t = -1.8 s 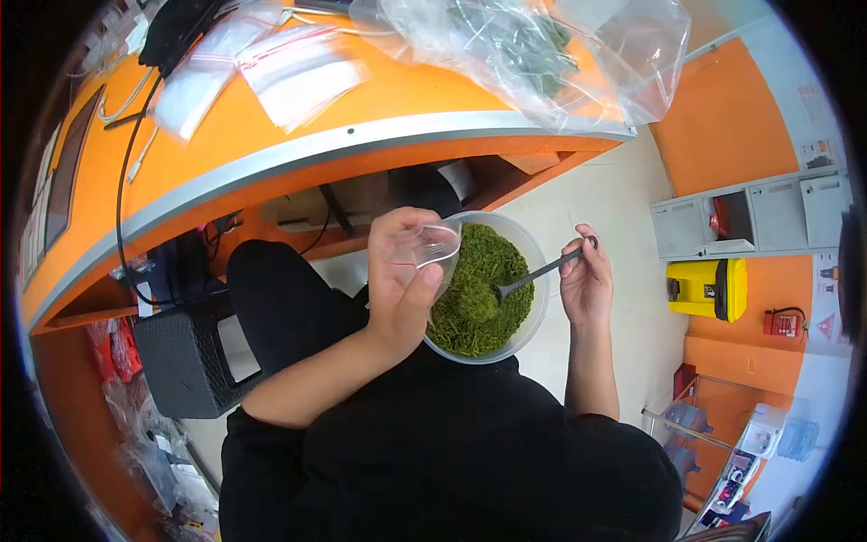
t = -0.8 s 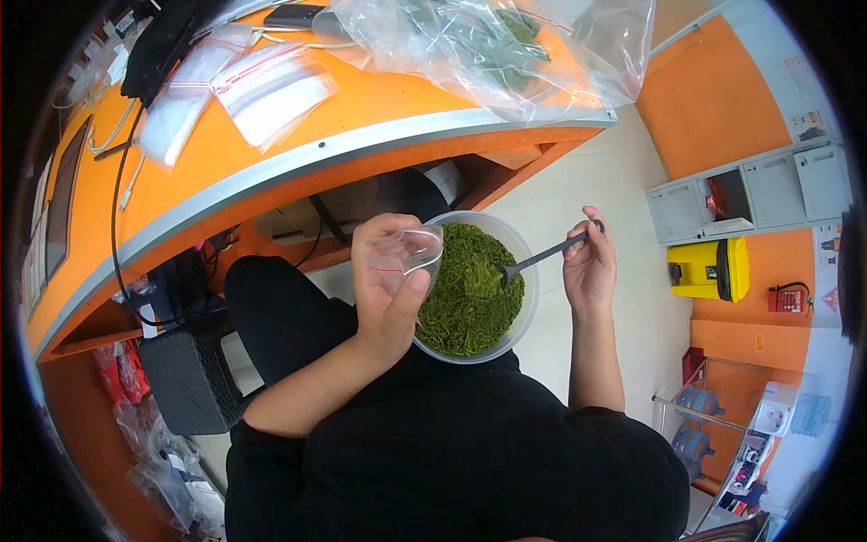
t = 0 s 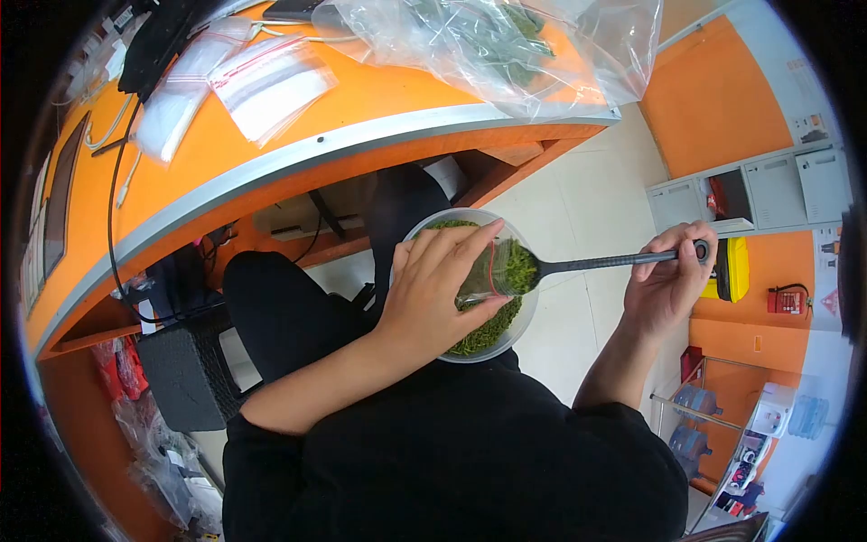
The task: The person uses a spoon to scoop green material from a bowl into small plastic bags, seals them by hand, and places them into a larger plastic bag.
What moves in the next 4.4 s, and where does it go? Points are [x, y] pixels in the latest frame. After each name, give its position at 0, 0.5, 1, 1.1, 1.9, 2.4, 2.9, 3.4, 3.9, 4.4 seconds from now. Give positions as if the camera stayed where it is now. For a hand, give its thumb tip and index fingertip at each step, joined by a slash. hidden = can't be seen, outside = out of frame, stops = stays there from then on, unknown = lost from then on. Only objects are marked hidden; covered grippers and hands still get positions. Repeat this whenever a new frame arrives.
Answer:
long black spoon: [589, 264] [563, 272] [586, 249] [587, 247] [532, 206] stops
small clear zip bag: [484, 272] [480, 274] [476, 272] [476, 268] [460, 268] [471, 280] [479, 289] [474, 298] hidden hidden
left hand: [497, 301]/[498, 225] [491, 298]/[491, 222] [484, 295]/[483, 215] [482, 293]/[472, 210] [462, 254]/[467, 231] [451, 262]/[453, 259] [466, 280]/[466, 272] [474, 294]/[474, 278] [428, 270]/[419, 236] [400, 265]/[388, 227]
right hand: [691, 242]/[690, 228] [669, 274]/[661, 201] [700, 244]/[693, 218] [700, 244]/[693, 222] [515, 248]/[520, 230] [494, 279]/[508, 272] [505, 292]/[522, 287] [497, 292]/[507, 296] outside [303, 82]/[300, 68]

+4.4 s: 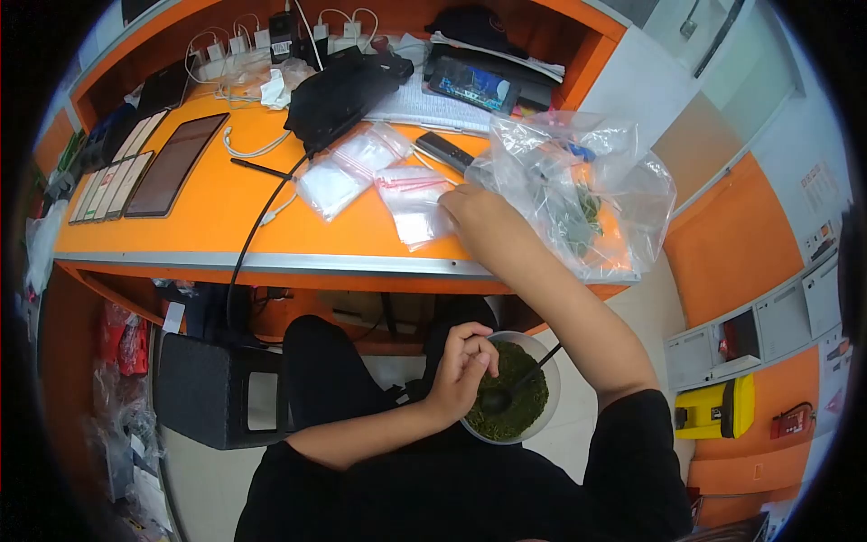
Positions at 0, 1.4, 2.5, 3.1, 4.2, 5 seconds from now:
long black spoon: [524, 378] [524, 378] [524, 378] [524, 378] [517, 403] [538, 380]
small clear zip bag: hidden [520, 367] [523, 385] [516, 368] [484, 347] [492, 354]
left hand: [487, 356]/[485, 331] [531, 396]/[520, 391] [535, 411]/[535, 364] [525, 384]/[530, 348] [490, 350]/[486, 323] [493, 354]/[492, 328]
right hand: [452, 219]/[452, 208] [535, 391]/[543, 386] [548, 398]/[539, 392] [608, 326]/[612, 302] [530, 424]/[527, 418] [580, 358]/[588, 337]

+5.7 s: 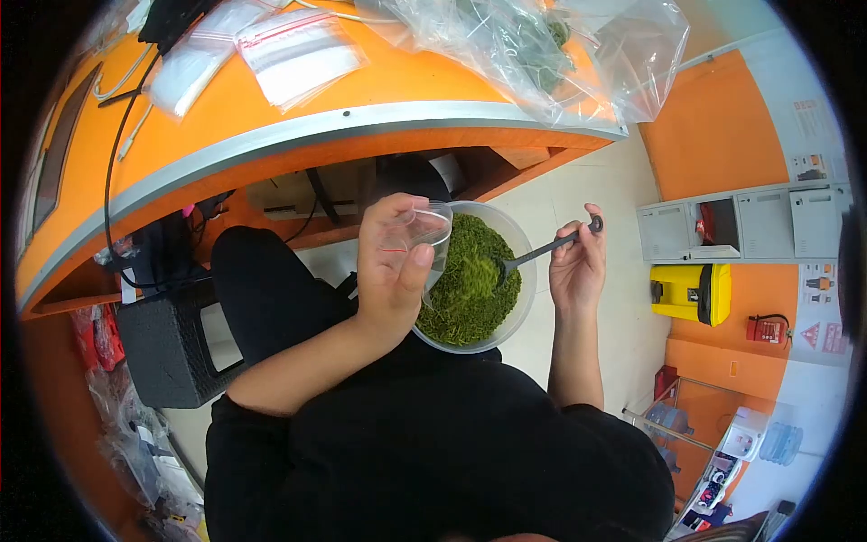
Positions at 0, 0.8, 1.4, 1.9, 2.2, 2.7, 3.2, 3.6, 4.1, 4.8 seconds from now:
long black spoon: [531, 255] [530, 250] [600, 245] [601, 236] [593, 244] [587, 263] [557, 277] [575, 258] [583, 253] [610, 242]
small clear zip bag: [419, 238] [418, 237] [461, 245] [476, 255] [472, 254] [483, 263] [486, 263] [491, 261] [493, 260] [483, 256]
left hand: [432, 250]/[416, 200] [421, 243]/[414, 198] [484, 272]/[470, 201] [494, 285]/[487, 209] [501, 286]/[485, 207] [503, 294]/[498, 216] [505, 290]/[505, 213] [500, 287]/[495, 210] [500, 292]/[496, 217] [495, 286]/[486, 219]
right hand: [587, 225]/[588, 205] [601, 230]/[605, 212] [663, 237]/[663, 217] [672, 231]/[673, 208] [679, 240]/[691, 216] [680, 254]/[707, 223] [622, 292]/[644, 223] [683, 255]/[693, 218] [687, 257]/[700, 212] [712, 257]/[723, 224]

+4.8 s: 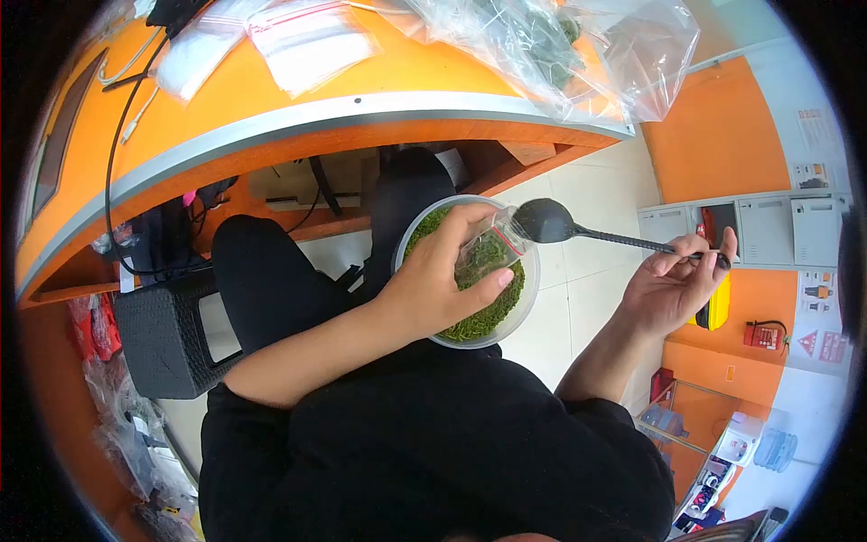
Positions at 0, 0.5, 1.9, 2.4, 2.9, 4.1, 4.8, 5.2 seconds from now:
long black spoon: [616, 238] [591, 261] [520, 236] stops
small clear zip bag: [490, 248] [468, 219] [499, 258] [498, 277] [501, 280] [506, 289] [503, 278] [507, 288]
left hand: [502, 279]/[494, 212] [475, 237]/[477, 198] [486, 241]/[494, 240] [494, 265]/[492, 255] [494, 277]/[496, 264] [489, 285]/[486, 281] [484, 271]/[482, 269] [490, 274]/[489, 271]
right hand: [717, 257]/[728, 225] [693, 232]/[704, 204] [526, 266]/[540, 259] [514, 281]/[524, 272] [525, 295]/[538, 284] [509, 298]/[516, 283] [533, 297]/[548, 287] [531, 297]/[546, 290]

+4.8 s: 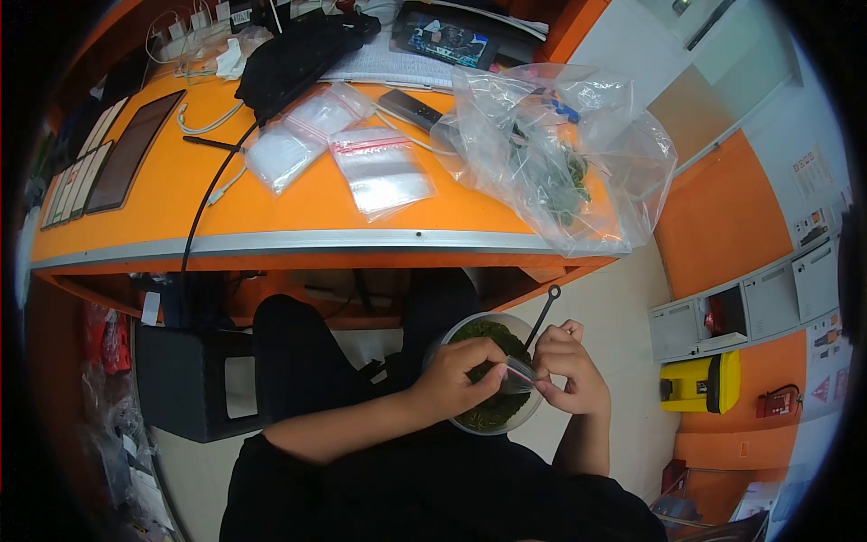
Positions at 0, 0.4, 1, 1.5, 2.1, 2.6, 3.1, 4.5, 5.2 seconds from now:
clear plastic bowl of green material: [486, 374] [486, 374] [486, 374] [486, 374] [486, 374] [501, 375] [505, 379] [487, 370] [497, 377]
left hand: [502, 370]/[501, 369] [507, 372]/[506, 370] [514, 380]/[513, 375] [515, 389]/[521, 376] [474, 384]/[469, 370] [328, 363]/[323, 332] [341, 228]/[356, 208] [333, 140]/[347, 116] [339, 138]/[336, 123]
right hand: [539, 390]/[550, 383] [537, 390]/[549, 385] [517, 385]/[534, 385] [544, 374]/[544, 372] [602, 291]/[606, 286] [546, 346]/[530, 330] [546, 345]/[530, 331] [515, 333]/[509, 315] [521, 333]/[515, 320]

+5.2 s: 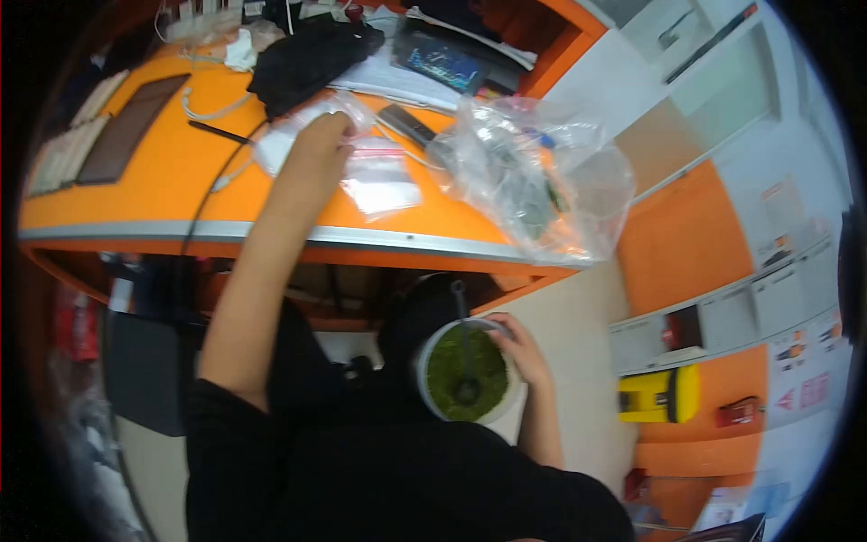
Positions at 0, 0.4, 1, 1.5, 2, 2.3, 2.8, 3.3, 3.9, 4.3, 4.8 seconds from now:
long black spoon: [465, 347] [465, 347] [465, 347] [465, 347] [465, 347] [465, 347] [465, 347] [465, 347] [465, 347] [465, 347] [447, 321]
clear plastic bowl of green material: [469, 373] [470, 373] [468, 370] [468, 370] [468, 370] [468, 370] [468, 370] [468, 370] [468, 370] [474, 366] [489, 365]
small clear zip bag: hidden [375, 127] [490, 347] [493, 337] [494, 337] [490, 344] [492, 344] [491, 342] [492, 336] [465, 356] [465, 386]
left hand: [348, 144]/[348, 130] [370, 147]/[368, 133] [485, 358]/[481, 356] [503, 344]/[489, 346] [498, 352]/[491, 350] [481, 359]/[473, 349] [492, 363]/[513, 315] [505, 353]/[511, 323] [499, 350]/[503, 328] [471, 367]/[486, 343] [468, 394]/[490, 377]
right hand: [492, 333]/[486, 321] [495, 348]/[499, 337] [493, 350]/[495, 333] [491, 358]/[503, 353] [496, 357]/[505, 352] [499, 357]/[508, 353] [502, 356]/[507, 354] [499, 357]/[505, 349] [517, 347]/[534, 328] [510, 332]/[507, 313] [443, 302]/[442, 280]

